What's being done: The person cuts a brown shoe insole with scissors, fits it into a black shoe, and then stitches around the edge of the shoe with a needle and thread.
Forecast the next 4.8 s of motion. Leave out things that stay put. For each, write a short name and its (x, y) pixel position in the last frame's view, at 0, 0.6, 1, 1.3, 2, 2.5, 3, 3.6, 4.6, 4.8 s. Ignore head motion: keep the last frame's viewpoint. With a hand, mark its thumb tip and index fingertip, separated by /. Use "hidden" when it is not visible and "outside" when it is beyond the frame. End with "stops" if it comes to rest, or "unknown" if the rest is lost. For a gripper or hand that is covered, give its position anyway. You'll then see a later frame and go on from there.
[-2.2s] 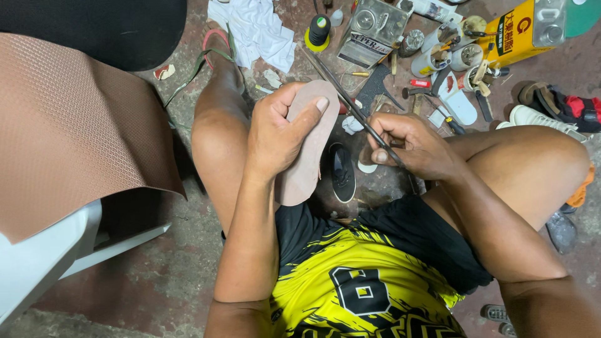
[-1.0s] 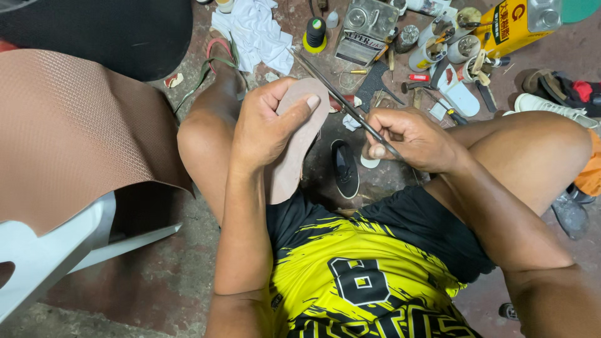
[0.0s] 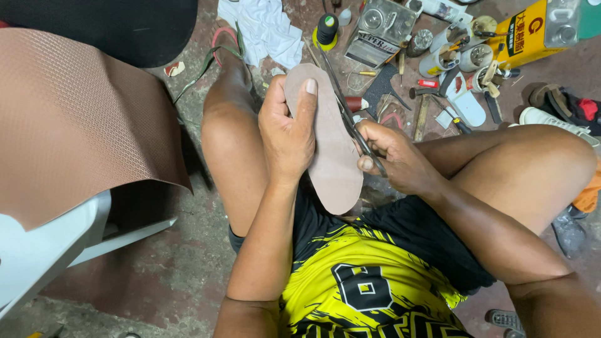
brown cut shoe insole: (327, 139) (326, 138) (325, 143) (320, 148) (313, 148) (269, 134) (259, 101) (260, 106) (314, 128) (375, 170)
metal scissors: (346, 113) (342, 112) (344, 114) (347, 115) (343, 116) (320, 118) (309, 119) (326, 123) stops
black shoe with white sole: (353, 171) (353, 171) (353, 171) (353, 171) (353, 171) (353, 171) (353, 171) (345, 152) (371, 197) (392, 183)
left hand: (311, 85)/(311, 91) (309, 85)/(309, 91) (313, 91)/(313, 95) (319, 96)/(319, 99) (312, 96)/(312, 99) (245, 88)/(248, 67) (206, 67)/(236, 63) (188, 71)/(232, 59) (162, 108)/(200, 65) (303, 102)/(331, 88)
right hand: (357, 163)/(359, 155) (354, 165)/(360, 158) (353, 167)/(362, 162) (358, 163)/(360, 162) (353, 162)/(364, 161) (326, 136)/(335, 128) (324, 141)/(321, 141) (335, 170)/(346, 156) (416, 198)/(386, 155) (432, 196)/(407, 162)

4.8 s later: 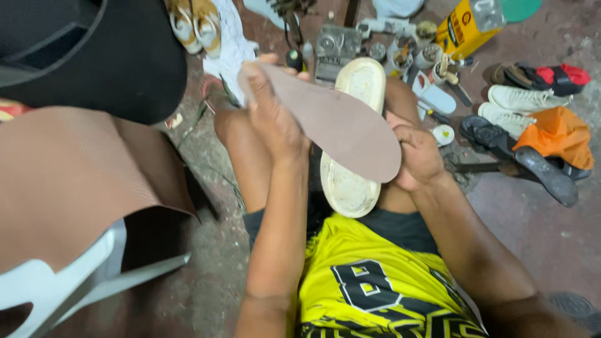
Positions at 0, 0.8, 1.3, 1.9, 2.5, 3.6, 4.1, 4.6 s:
brown cut shoe insole: (324, 120) (306, 110) (427, 66) (417, 74) (407, 74) (291, 90) (289, 86) (342, 105)
black shoe with white sole: (355, 138) (356, 138) (339, 132) (339, 132) (339, 132) hidden hidden hidden
black shoe with white sole: (290, 132) (290, 132) (290, 132) (291, 148) (313, 121) (285, 99) (284, 96) (283, 116)
left hand: (244, 72)/(271, 62) (249, 71)/(305, 44) (227, 42)/(242, 41) (306, 153)/(295, 147) (302, 118)/(303, 119) (268, 92)/(280, 83) (268, 91)/(275, 91) (268, 109)/(272, 105)
right hand: (385, 136)/(359, 113) (334, 168)/(354, 100) (392, 109)/(395, 71) (418, 115)/(403, 96) (442, 77)/(424, 75) (315, 90)/(321, 82) (312, 110)/(321, 82) (348, 93)/(355, 84)

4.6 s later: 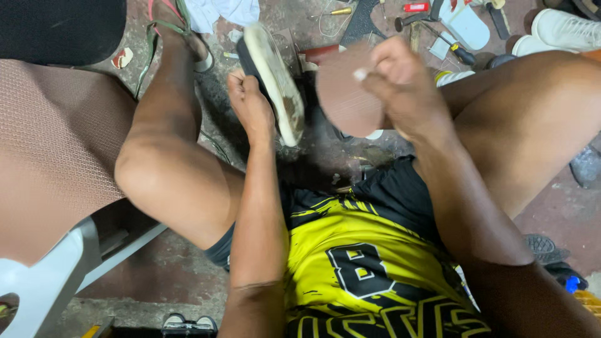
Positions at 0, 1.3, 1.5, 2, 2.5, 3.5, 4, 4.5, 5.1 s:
brown cut shoe insole: (349, 92) (543, 65) (548, 100) (545, 86) (463, 87) (374, 92) (356, 89) (335, 82) (286, 70)
black shoe with white sole: hidden (344, 105) (343, 104) (346, 100) (330, 68) (343, 87) (342, 85) (336, 84) (291, 74)
black shoe with white sole: (271, 84) (292, 129) stops
left hand: (251, 77)/(255, 71) (356, 116)/(358, 119) (359, 108)/(355, 115) (351, 94)/(353, 99) (306, 64)/(321, 55) (320, 74)/(341, 65) (327, 81)/(353, 73) (315, 71)/(337, 62) (275, 63)/(295, 50)
right hand: (359, 75)/(368, 61) outside outside/(597, 10) outside (512, 42)/outside (387, 84)/(409, 36) (376, 59)/(383, 46) (365, 75)/(373, 47) (317, 141)/(347, 75)

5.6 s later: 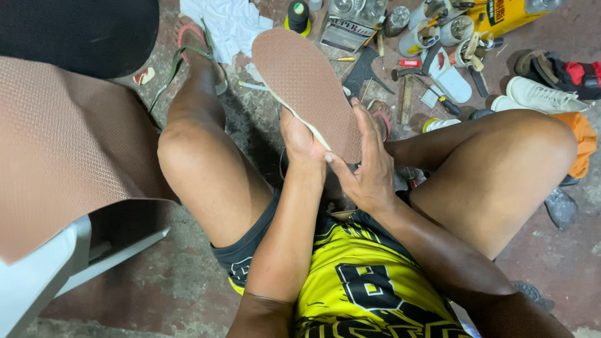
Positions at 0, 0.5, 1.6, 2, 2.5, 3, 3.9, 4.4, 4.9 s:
brown cut shoe insole: (308, 94) (306, 80) (321, 91) (313, 75) (336, 123) (364, 160) (389, 142) (401, 133) (364, 143)
black shoe with white sole: (304, 100) (302, 85) (316, 95) (309, 80) (340, 107) (374, 113) (446, 147) (408, 154) (360, 166)
left hand: (285, 86)/(308, 74) (303, 83)/(307, 70) (313, 85)/(325, 79) (329, 92)/(326, 73) (307, 124)/(288, 72) (314, 151)/(307, 126) (374, 213)/(374, 220) (372, 213)/(347, 158) (353, 154)/(345, 136)
right hand: (328, 155)/(362, 104) (341, 142)/(356, 92) (368, 119)/(373, 93) (349, 138)/(347, 111) (370, 149)/(369, 116) (422, 106)/(426, 95) (513, 120)/(468, 94) (403, 152)/(407, 138) (385, 182)/(380, 141)

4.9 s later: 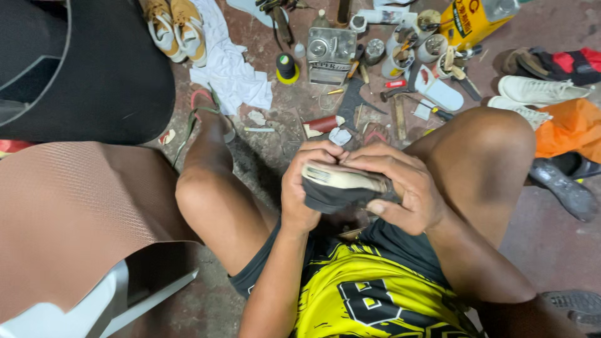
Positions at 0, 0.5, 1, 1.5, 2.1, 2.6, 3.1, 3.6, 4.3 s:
brown cut shoe insole: (346, 167) (340, 173) (333, 187) (311, 151) (315, 161) (340, 177) (321, 193) (328, 216) (349, 163)
black shoe with white sole: (346, 188) (332, 183) (322, 195) (299, 169) (321, 178) (357, 174) (352, 154) (354, 158) (374, 174)
left hand: (340, 178)/(331, 163) (313, 163)/(322, 150) (295, 152)/(316, 160) (286, 163)/(273, 138) (307, 182)/(293, 161) (294, 191)/(311, 173) (303, 191)/(332, 189) (311, 185)/(336, 175) (349, 206)/(347, 184)
right hand: (368, 200)/(356, 165) (349, 172)/(346, 163) (346, 174)/(340, 167) (419, 134)/(414, 117) (319, 183)/(314, 152) (352, 147)/(343, 144) (365, 125)/(355, 125) (364, 127)/(352, 125) (379, 149)/(360, 136)

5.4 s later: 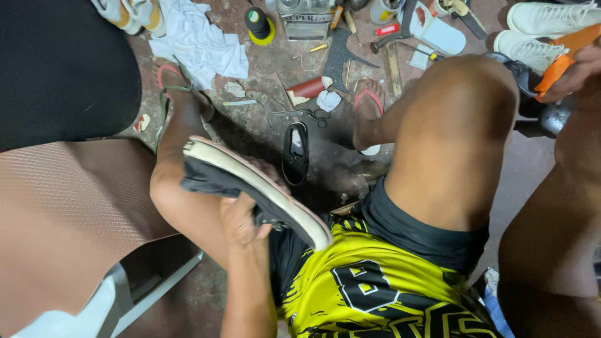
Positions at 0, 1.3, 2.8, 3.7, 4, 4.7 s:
brown cut shoe insole: (263, 177) (322, 135) (344, 179) hidden hidden hidden
black shoe with white sole: (254, 191) (313, 151) (331, 203) (339, 203) (343, 214) (345, 219)
thin needle-like stick: (348, 73) hidden (376, 226) (367, 199) (387, 214) (398, 197)
left hand: (255, 190)/(258, 172) (300, 142)/(304, 131) (324, 193)/(320, 179) (336, 191)/(332, 178) (345, 205)/(346, 191) (350, 212)/(351, 194)
right hand: (541, 94)/(533, 80) (350, 41)/(350, 41) (370, 210)/(360, 199) (363, 180)/(352, 171) (383, 200)/(373, 193) (380, 181)/(379, 175)

